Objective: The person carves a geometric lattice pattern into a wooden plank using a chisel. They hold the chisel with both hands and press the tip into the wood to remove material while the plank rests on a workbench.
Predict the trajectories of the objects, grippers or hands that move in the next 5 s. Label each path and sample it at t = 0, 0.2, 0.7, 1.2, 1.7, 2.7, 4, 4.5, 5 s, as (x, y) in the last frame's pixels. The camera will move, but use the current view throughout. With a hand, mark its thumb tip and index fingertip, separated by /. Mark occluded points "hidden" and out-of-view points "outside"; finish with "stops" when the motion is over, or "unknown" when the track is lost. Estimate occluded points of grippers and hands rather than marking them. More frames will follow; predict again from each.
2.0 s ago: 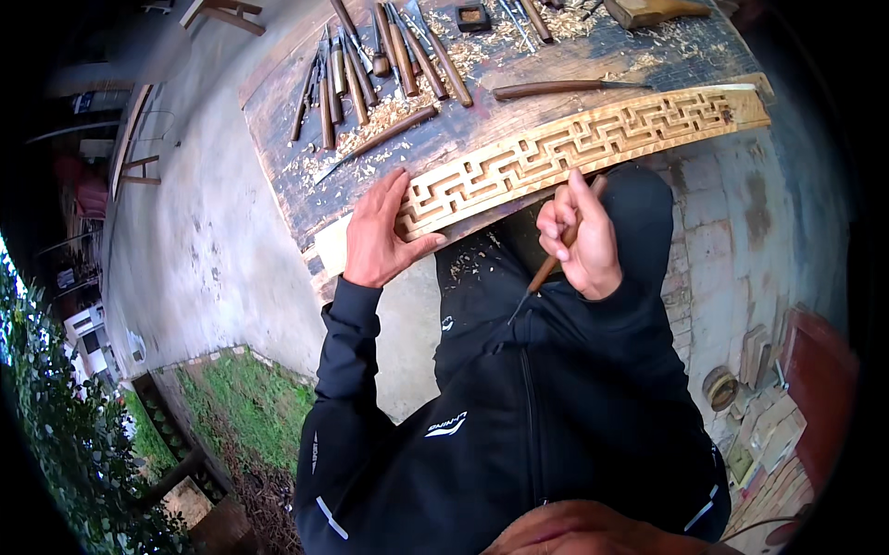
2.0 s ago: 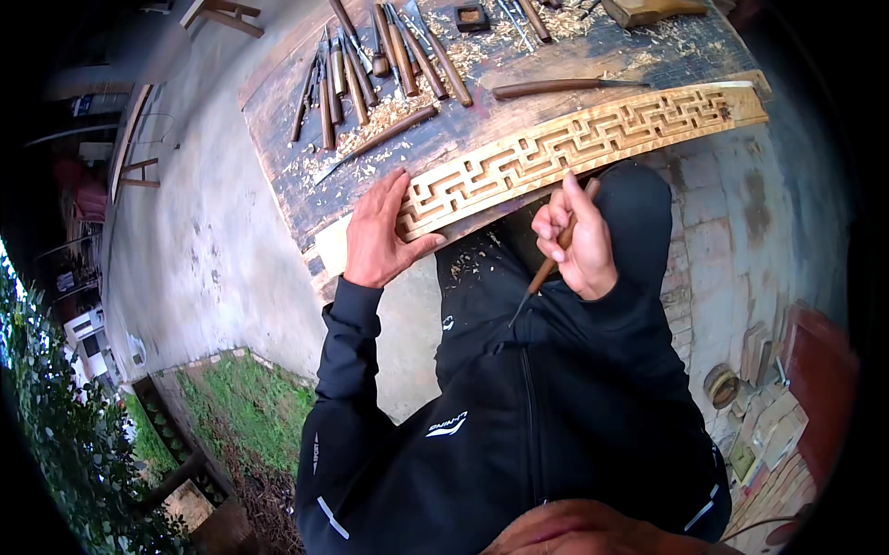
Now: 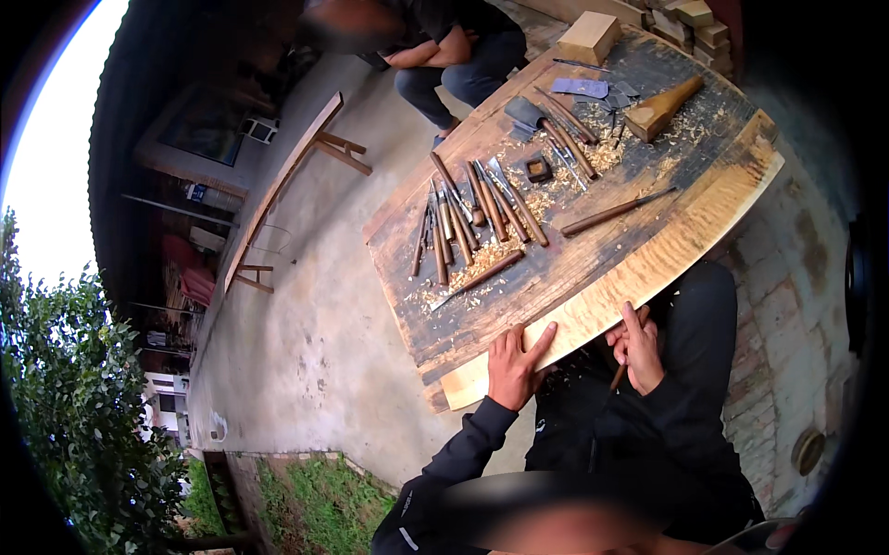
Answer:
narrow wooden-handled chisel: (618, 375) (623, 370) (624, 358) (634, 338) (633, 329) (626, 291) (565, 148) (619, 334) (621, 361)
left hand: (543, 369)/(551, 324) (545, 362)/(551, 322) (542, 359)/(547, 319) (534, 336)/(538, 324) (562, 339)/(553, 291) (572, 346)/(567, 331) (600, 327)/(595, 308) (610, 321)/(607, 289) (605, 342)/(615, 323)
right hand: (627, 303)/(620, 319) (628, 302)/(622, 315) (631, 293)/(625, 315) (638, 284)/(628, 311) (644, 273)/(631, 306) (702, 188)/(662, 234) (553, 131)/(569, 153) (635, 367)/(631, 341) (628, 407)/(634, 375)

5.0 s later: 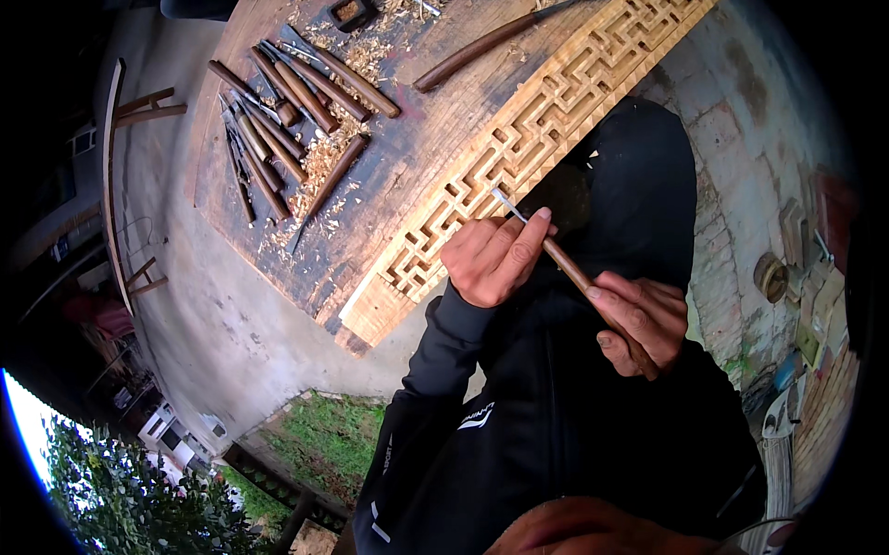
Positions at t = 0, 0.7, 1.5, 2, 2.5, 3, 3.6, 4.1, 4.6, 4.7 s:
narrow wooden-handled chisel: (567, 264) (539, 258) (539, 256) (537, 259) (523, 262) (537, 264) (514, 241) (508, 234) (408, 275) (422, 283)
left hand: (531, 226)/(543, 206) (517, 215)/(514, 194) (512, 216)/(516, 194) (511, 221)/(515, 202) (511, 216)/(507, 203) (500, 227)/(509, 198) (492, 217)/(492, 186) (502, 207)/(483, 171) (460, 197)/(444, 178) (452, 196)/(439, 180)
right hand: (596, 336)/(595, 289) (559, 311)/(559, 273) (566, 302)/(561, 270) (566, 303)/(557, 271) (549, 305)/(541, 276) (548, 364)/(571, 328) (528, 421)/(557, 336) (430, 332)/(495, 281) (330, 297)/(403, 284) (352, 329)/(423, 308)

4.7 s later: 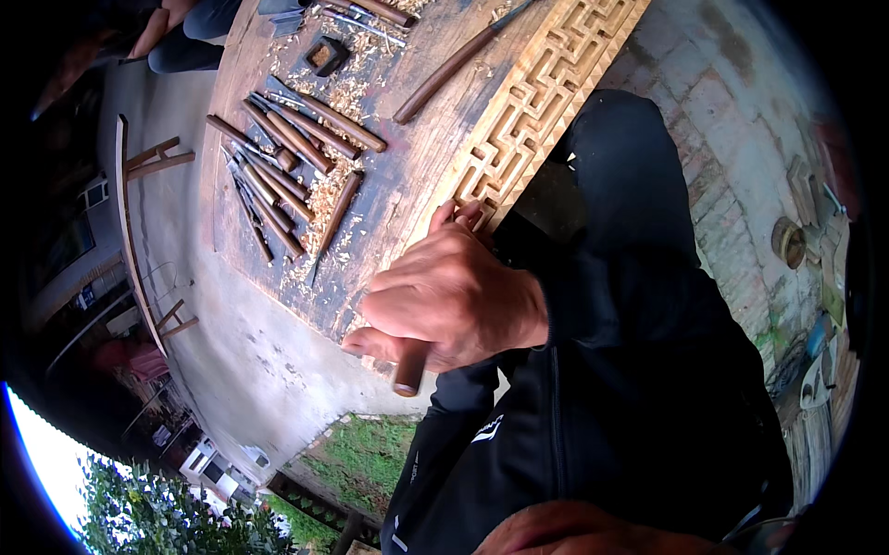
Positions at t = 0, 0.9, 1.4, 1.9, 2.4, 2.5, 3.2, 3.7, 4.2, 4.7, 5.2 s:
narrow wooden-handled chisel: (426, 302) (488, 275) (506, 247) (495, 233) (522, 217) (503, 220) (537, 276) (512, 263) (530, 261) (537, 190) (529, 177)
left hand: (451, 216)/(439, 201) (496, 235)/(470, 231) (510, 217)/(491, 199) (510, 212)/(482, 190) (511, 217)/(472, 191) (512, 217)/(481, 197) (527, 239)/(517, 223) (504, 235)/(494, 211) (529, 229)/(508, 217) (555, 171)/(511, 154) (553, 160)/(493, 137)
right hand: (357, 352)/(419, 328) (450, 402)/(502, 364) (546, 398)/(554, 320) (508, 349)/(535, 302) (329, 313)/(422, 271) (340, 315)/(412, 269) (551, 429)/(572, 355) (521, 416)/(549, 340) (550, 398)/(571, 339) (666, 99)/(610, 199) (609, 50)/(583, 165)

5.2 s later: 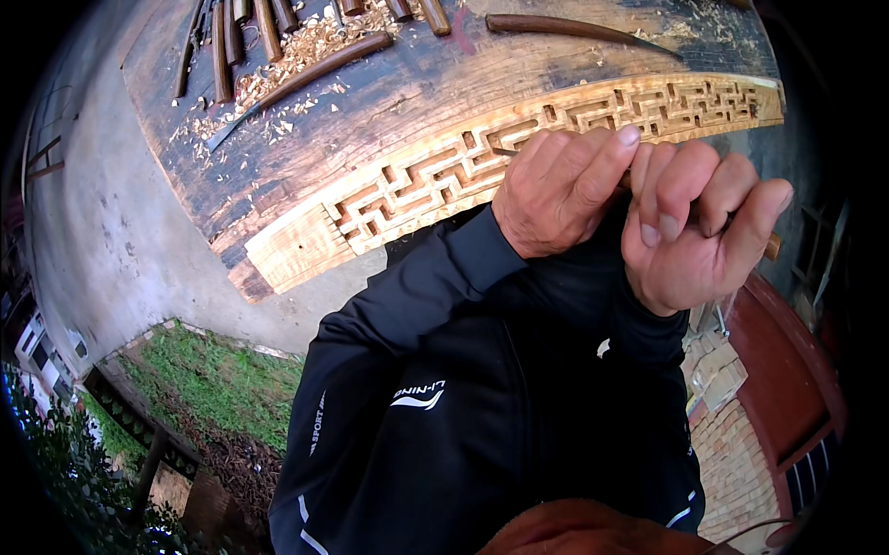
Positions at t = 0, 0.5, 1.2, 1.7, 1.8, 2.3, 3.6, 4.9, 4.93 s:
narrow wooden-handled chisel: (626, 183) (629, 174) (625, 156) (615, 143) (613, 143) (633, 146) (618, 140) (626, 146) (627, 147)
left hand: (613, 173)/(632, 130) (615, 172)/(638, 124) (603, 161)/(633, 110) (593, 151)/(618, 96) (592, 151)/(616, 96) (615, 173)/(643, 127) (600, 163)/(622, 100) (606, 171)/(639, 119) (607, 171)/(639, 118)
right hand: (784, 196)/(710, 226) (772, 169)/(715, 212) (737, 122)/(707, 176) (713, 99)/(691, 152) (710, 98)/(689, 151) (747, 103)/(722, 158) (699, 80)/(690, 138) (718, 99)/(705, 154) (718, 99)/(705, 155)

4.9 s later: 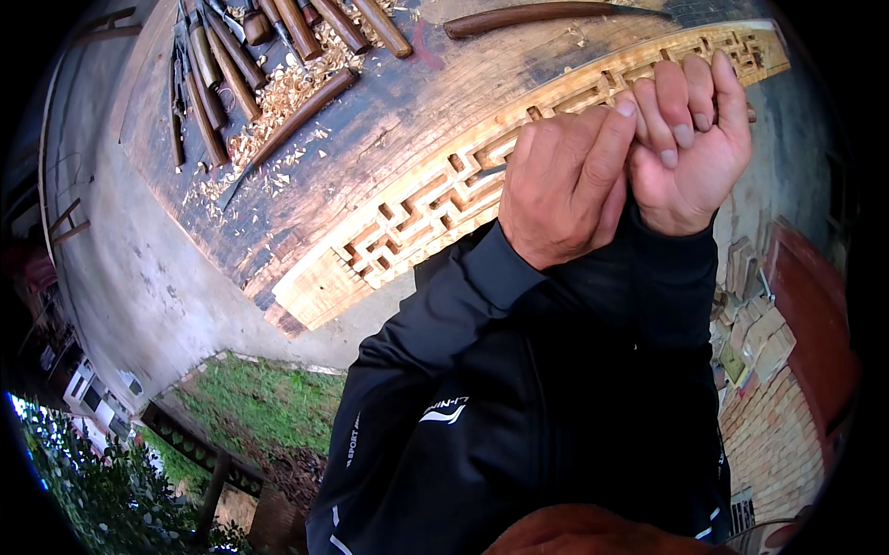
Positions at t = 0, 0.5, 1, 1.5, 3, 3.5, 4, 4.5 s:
narrow wooden-handled chisel: (625, 136) (613, 131) (629, 129) (620, 118) (667, 224) (558, 225) (542, 214) (520, 235)
left hand: (612, 163)/(630, 103) (607, 152)/(613, 91) (613, 162)/(627, 98) (611, 156)/(609, 82) (475, 230)/(464, 212) (524, 212)/(530, 170) (531, 214)/(519, 169) (529, 211)/(515, 180)
right hand: (716, 59)/(713, 129) (702, 48)/(697, 118) (731, 44)/(724, 125) (688, 10)/(704, 91) unknown

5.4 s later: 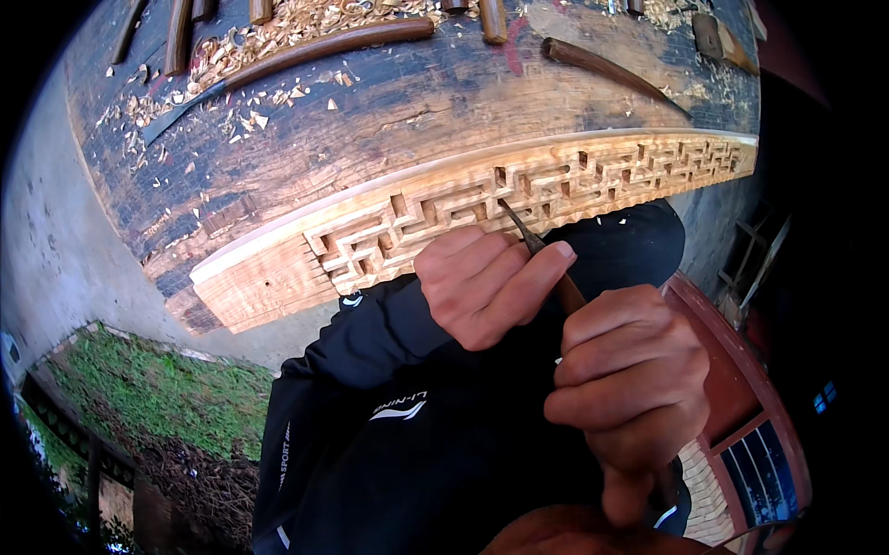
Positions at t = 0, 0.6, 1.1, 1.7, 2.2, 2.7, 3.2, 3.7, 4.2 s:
narrow wooden-handled chisel: (571, 297) (598, 284) (588, 297) (596, 298) (601, 267) (624, 295) (683, 279) (595, 344) (597, 333)
left hand: (539, 264)/(562, 239) (545, 260)/(589, 227) (539, 262)/(583, 240) (552, 268)/(579, 247) (551, 258)/(578, 223) (551, 253)/(588, 243) (542, 261)/(574, 260) (547, 289)/(584, 275) (537, 283)/(585, 267)
right hand: (610, 545)/(600, 427) (654, 536)/(639, 411) (594, 507)/(599, 409) (615, 532)/(618, 420) (680, 511)/(646, 390) (743, 481)/(682, 411) (780, 467)/(730, 394) (686, 502)/(633, 440) (662, 510)/(627, 432)

